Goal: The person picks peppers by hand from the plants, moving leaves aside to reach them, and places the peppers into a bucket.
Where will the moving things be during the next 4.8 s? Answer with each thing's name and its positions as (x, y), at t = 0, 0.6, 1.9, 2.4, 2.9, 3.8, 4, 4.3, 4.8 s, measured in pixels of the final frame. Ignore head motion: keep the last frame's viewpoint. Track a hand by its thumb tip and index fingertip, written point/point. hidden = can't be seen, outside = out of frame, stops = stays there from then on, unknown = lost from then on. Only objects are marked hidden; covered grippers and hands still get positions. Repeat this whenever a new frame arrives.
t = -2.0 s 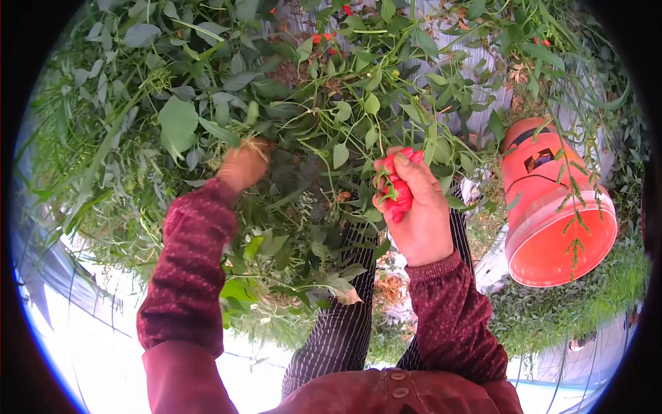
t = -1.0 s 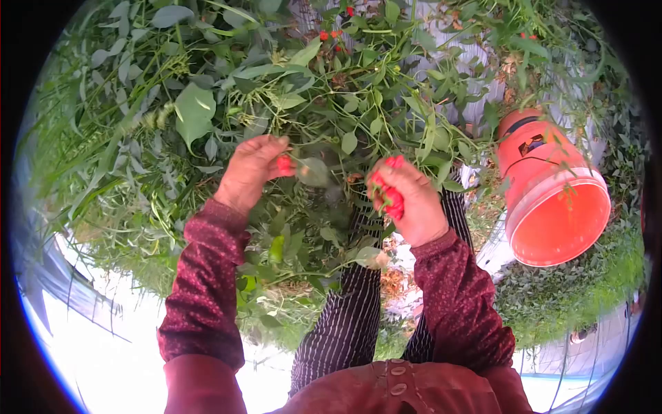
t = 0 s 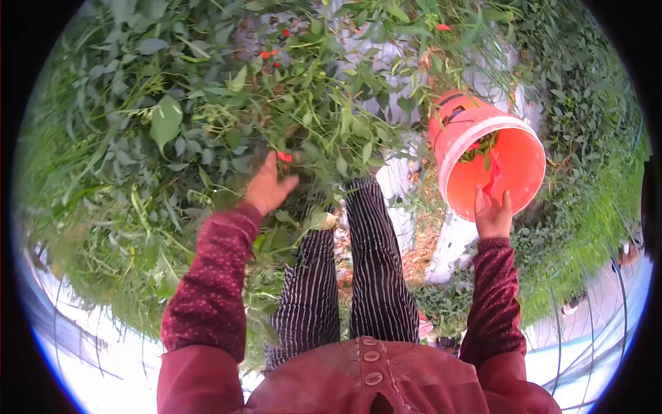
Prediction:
bunch of red peppers: (492, 174) (474, 163) hidden hidden hidden hidden hidden hidden hidden
handful of small green peppers: hidden hidden hidden hidden hidden (262, 209) (270, 220) (262, 218) (260, 217)
left hand: (289, 182)/(275, 153) (285, 290)/(281, 292) (227, 231)/(230, 222) (220, 249)/(220, 243) (205, 246)/(205, 248) (252, 218)/(251, 203) (238, 219)/(237, 209) (241, 233)/(240, 228) (236, 198)/(229, 190)
right hand: (505, 187)/(492, 180) (419, 193)/(412, 186) (294, 202)/(290, 200) (291, 200)/(287, 197) (299, 197)/(295, 194) (266, 194)/(260, 200) (264, 203)/(261, 209) (259, 203)/(255, 205) (260, 204)/(255, 205)

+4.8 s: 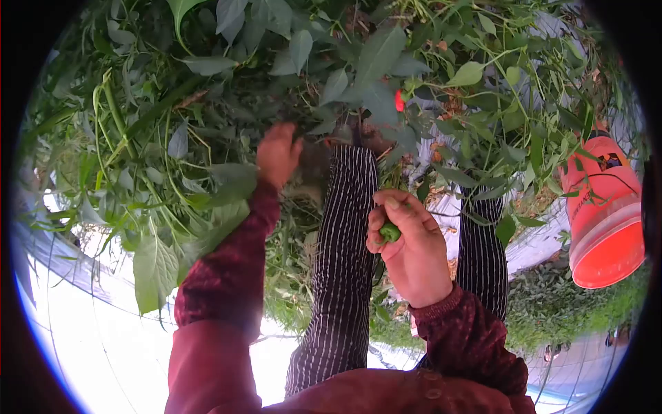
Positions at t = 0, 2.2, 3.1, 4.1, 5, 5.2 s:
handful of small green peppers: (389, 232) (382, 225) (418, 206) (474, 217) (480, 208) (482, 207)
left hand: (304, 148)/(295, 133) (283, 139)/(273, 125) (354, 225)/(342, 197) (462, 114)/(473, 80) outside outside
right hand: (396, 203)/(380, 199) (388, 198)/(375, 195) (426, 184)/(413, 172) (483, 178)/(477, 174) (493, 174)/(486, 164) (495, 173)/(487, 162)

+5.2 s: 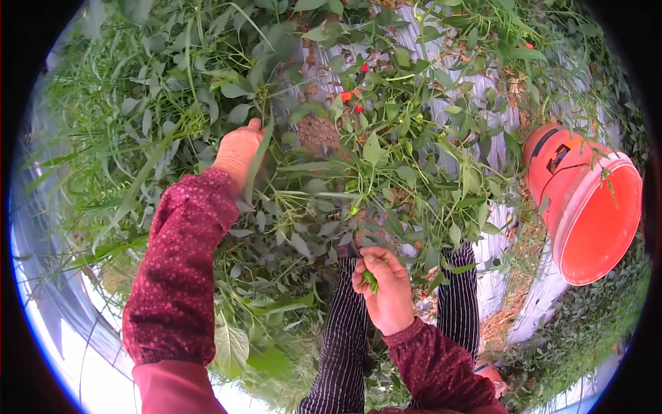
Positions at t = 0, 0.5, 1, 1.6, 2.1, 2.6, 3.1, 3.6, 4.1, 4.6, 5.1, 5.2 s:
handful of small green peppers: (369, 279) (367, 279) (367, 281) (360, 283) (360, 283) (361, 268) (352, 265) (350, 262) (349, 272) (335, 291) hidden hidden
plump green pepper: hidden hidden hidden (287, 137) (275, 204) (315, 256) (334, 254) (337, 253) (334, 281) hidden hidden hidden
leafy pepper plant branch: hidden hidden hidden hidden hidden hidden hidden (274, 211) (276, 199) (312, 257) (278, 319) (277, 319)
left hand: (256, 150)/(263, 134) (245, 157)/(251, 149) (266, 150)/(271, 135) (274, 149)/(277, 128) (274, 218)/(277, 192) (312, 273)/(313, 247) (313, 256)/(328, 231) (323, 255)/(332, 238) (279, 240)/(288, 226) (304, 307)/(313, 296) (341, 172)/(351, 161) (356, 168)/(363, 152)
right hand: (372, 258)/(366, 254) (369, 258)/(362, 254) (370, 259)/(363, 255) (361, 261)/(354, 256) (361, 261)/(354, 256) (345, 268)/(343, 255) (343, 262)/(339, 250) (330, 265)/(333, 245) (332, 274)/(328, 268) (321, 301)/(319, 294) (291, 350)/(297, 344) (291, 351)/(299, 345)

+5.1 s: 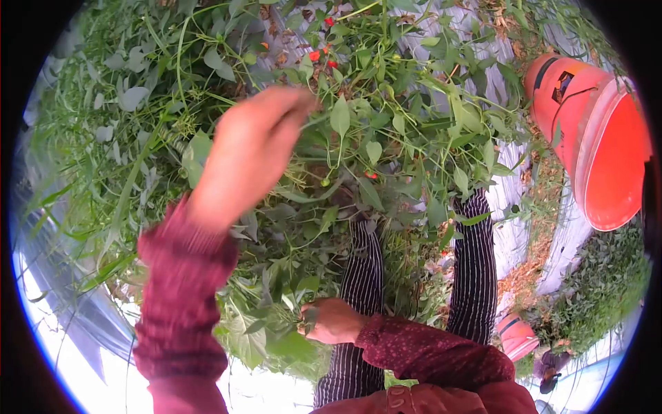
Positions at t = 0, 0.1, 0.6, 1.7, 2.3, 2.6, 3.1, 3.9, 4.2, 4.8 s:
handful of small green peppers: hidden hidden hidden hidden hidden (363, 294) (329, 298) (291, 302) (350, 234) hidden
leafy pepper plant branch: (284, 300) (283, 301) (281, 303) (311, 285) (310, 273) (291, 257) (279, 264) (295, 252) (294, 258) (279, 267)
left hand: (296, 127)/(307, 114) (327, 123)/(334, 104) (305, 225)/(320, 211) (327, 213)/(326, 178) (281, 270)/(286, 258) (267, 274)/(269, 263) (263, 280)/(264, 270) (280, 267)/(284, 257) (269, 274)/(275, 263) (267, 274)/(262, 270)
right hand: (302, 331)/(308, 323) (302, 332)/(310, 324) (305, 334)/(311, 330) (319, 336)/(342, 329) (344, 337)/(352, 329) (346, 291)/(342, 296) (285, 200)/(288, 182) (295, 301)/(299, 293) (331, 226)/(334, 224) (332, 176)/(332, 172)

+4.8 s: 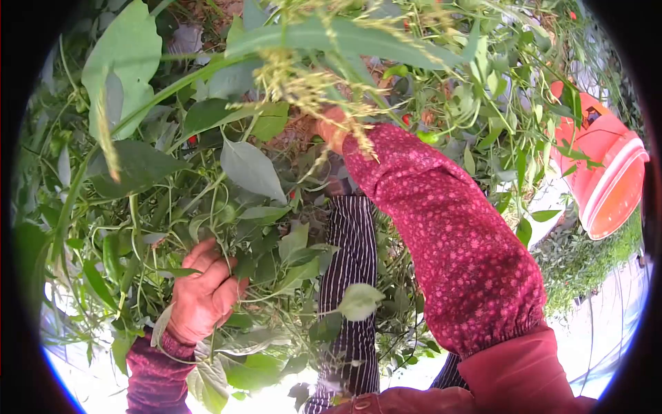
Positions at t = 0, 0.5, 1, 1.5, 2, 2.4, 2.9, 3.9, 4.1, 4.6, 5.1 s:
leafy pepper plant branch: (264, 274) (277, 265) (310, 269) (337, 262) (326, 257) (316, 261) (333, 228) (314, 192) (300, 223) (274, 238) (298, 231)
left hand: (240, 286)/(235, 284) (245, 285)/(247, 277) (287, 282)/(304, 261) (298, 281)/(312, 254) (304, 264)/(317, 239) (307, 262)/(319, 242) (316, 244)/(326, 228) (193, 179)/(207, 173) (188, 222)/(214, 231) (47, 226)/(58, 160) (289, 282)/(301, 245)
right hand: (322, 128)/(319, 124) (336, 182)/(337, 171) (326, 290)/(327, 272) (580, 254)/(567, 236) (639, 218)/(633, 201) (262, 188)/(267, 159) (346, 215)/(353, 202) (363, 169)/(352, 130) (355, 211)/(317, 146) (347, 267)/(301, 234) (345, 272)/(330, 242)

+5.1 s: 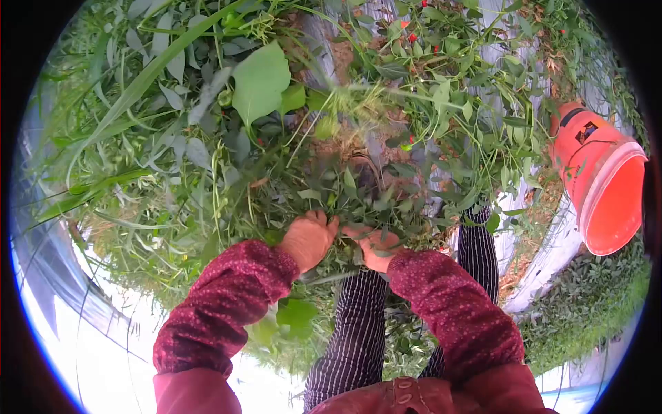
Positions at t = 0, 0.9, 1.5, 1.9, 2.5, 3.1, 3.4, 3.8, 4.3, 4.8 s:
leafy pepper plant branch: (331, 207) (314, 226) (320, 213) (337, 204) (371, 193) hidden hidden hidden hidden hidden
bunch of long green peppers: hidden hidden hidden hidden hidden hidden hidden hidden (388, 157) (391, 201)
left hand: (319, 238)/(331, 215) (307, 258)/(321, 238) (311, 254)/(326, 235) (322, 242)/(339, 219) (345, 222)/(355, 199) (369, 166)/(368, 165) (375, 139)/(376, 135) (382, 136)/(380, 136) (404, 212)/(403, 165) (195, 117)/(204, 105)
right hand: (360, 244)/(353, 220) (331, 213)/(328, 206) (342, 230)/(340, 224) (377, 226)/(372, 217) (424, 236)/(417, 209) (379, 212)/(378, 187) (368, 222)/(366, 200) (378, 203)/(374, 186) (434, 148)/(392, 145) (402, 158)/(381, 164)

